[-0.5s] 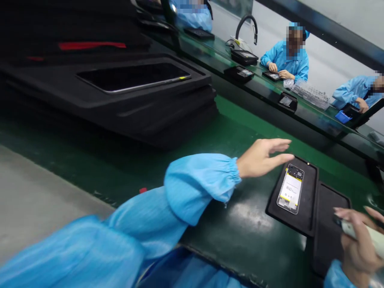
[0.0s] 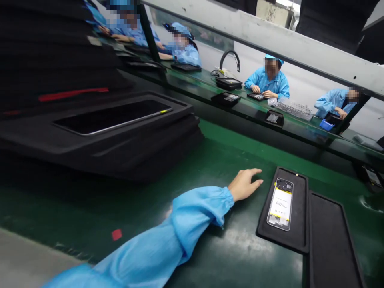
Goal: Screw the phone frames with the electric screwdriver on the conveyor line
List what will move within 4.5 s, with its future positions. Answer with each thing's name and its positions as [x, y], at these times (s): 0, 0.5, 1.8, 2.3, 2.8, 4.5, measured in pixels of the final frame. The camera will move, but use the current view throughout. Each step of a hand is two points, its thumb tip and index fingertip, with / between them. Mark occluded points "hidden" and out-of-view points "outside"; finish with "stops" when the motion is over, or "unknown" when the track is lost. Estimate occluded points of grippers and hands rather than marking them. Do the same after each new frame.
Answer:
smartphone with open back and yellow tab: [281, 204] [287, 205] [266, 192] [182, 156] [52, 99] hidden
black foam tray with small sticker: [284, 210] [284, 210] [268, 200] [189, 167] [54, 111] hidden
left hand: [263, 178]/[263, 170] [296, 209]/[293, 182] [249, 192]/[250, 180] unknown

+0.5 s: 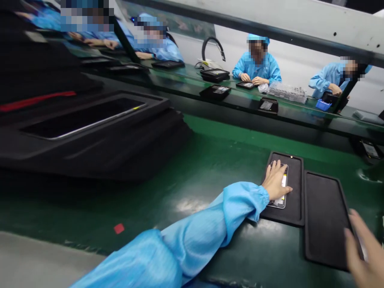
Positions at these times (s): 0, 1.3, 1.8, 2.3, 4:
smartphone with open back and yellow tab: [280, 188] [251, 177] [153, 150] outside hidden
black foam tray with small sticker: [286, 190] [257, 185] [166, 161] outside hidden
left hand: [291, 191]/[286, 166] [232, 179]/[238, 168] unknown

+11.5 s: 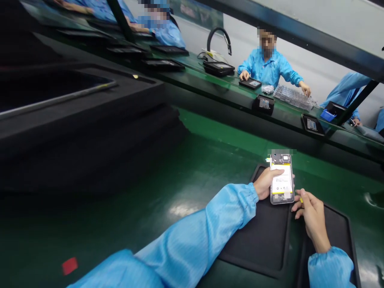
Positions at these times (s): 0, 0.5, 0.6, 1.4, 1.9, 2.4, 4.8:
smartphone with open back and yellow tab: [281, 178] [281, 180] [281, 180] [287, 188] [292, 187] [293, 187] [305, 185]
left hand: [285, 172]/[290, 171] [285, 175]/[290, 173] [284, 175]/[289, 174] [292, 176]/[293, 180] [284, 162]/[278, 167] [278, 158]/[275, 164] unknown
right hand: [300, 189]/[294, 193] [297, 193]/[291, 198] [295, 194]/[289, 201] [297, 192]/[288, 195] [302, 191]/[292, 192] [304, 191]/[293, 192] [320, 191]/[305, 186]

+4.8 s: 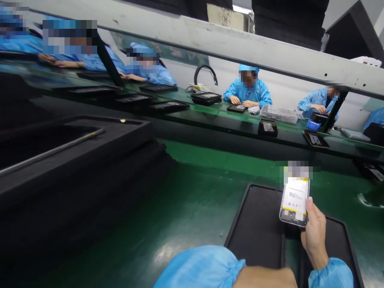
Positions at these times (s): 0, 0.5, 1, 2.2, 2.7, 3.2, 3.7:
smartphone with open back and yellow tab: [296, 196] [293, 198] [275, 210] [264, 234] [239, 227] [254, 222] [262, 225]
right hand: [309, 199]/[297, 197] [306, 200]/[294, 202] [295, 212]/[291, 202] [292, 211]/[290, 209] [284, 220]/[285, 214] stops

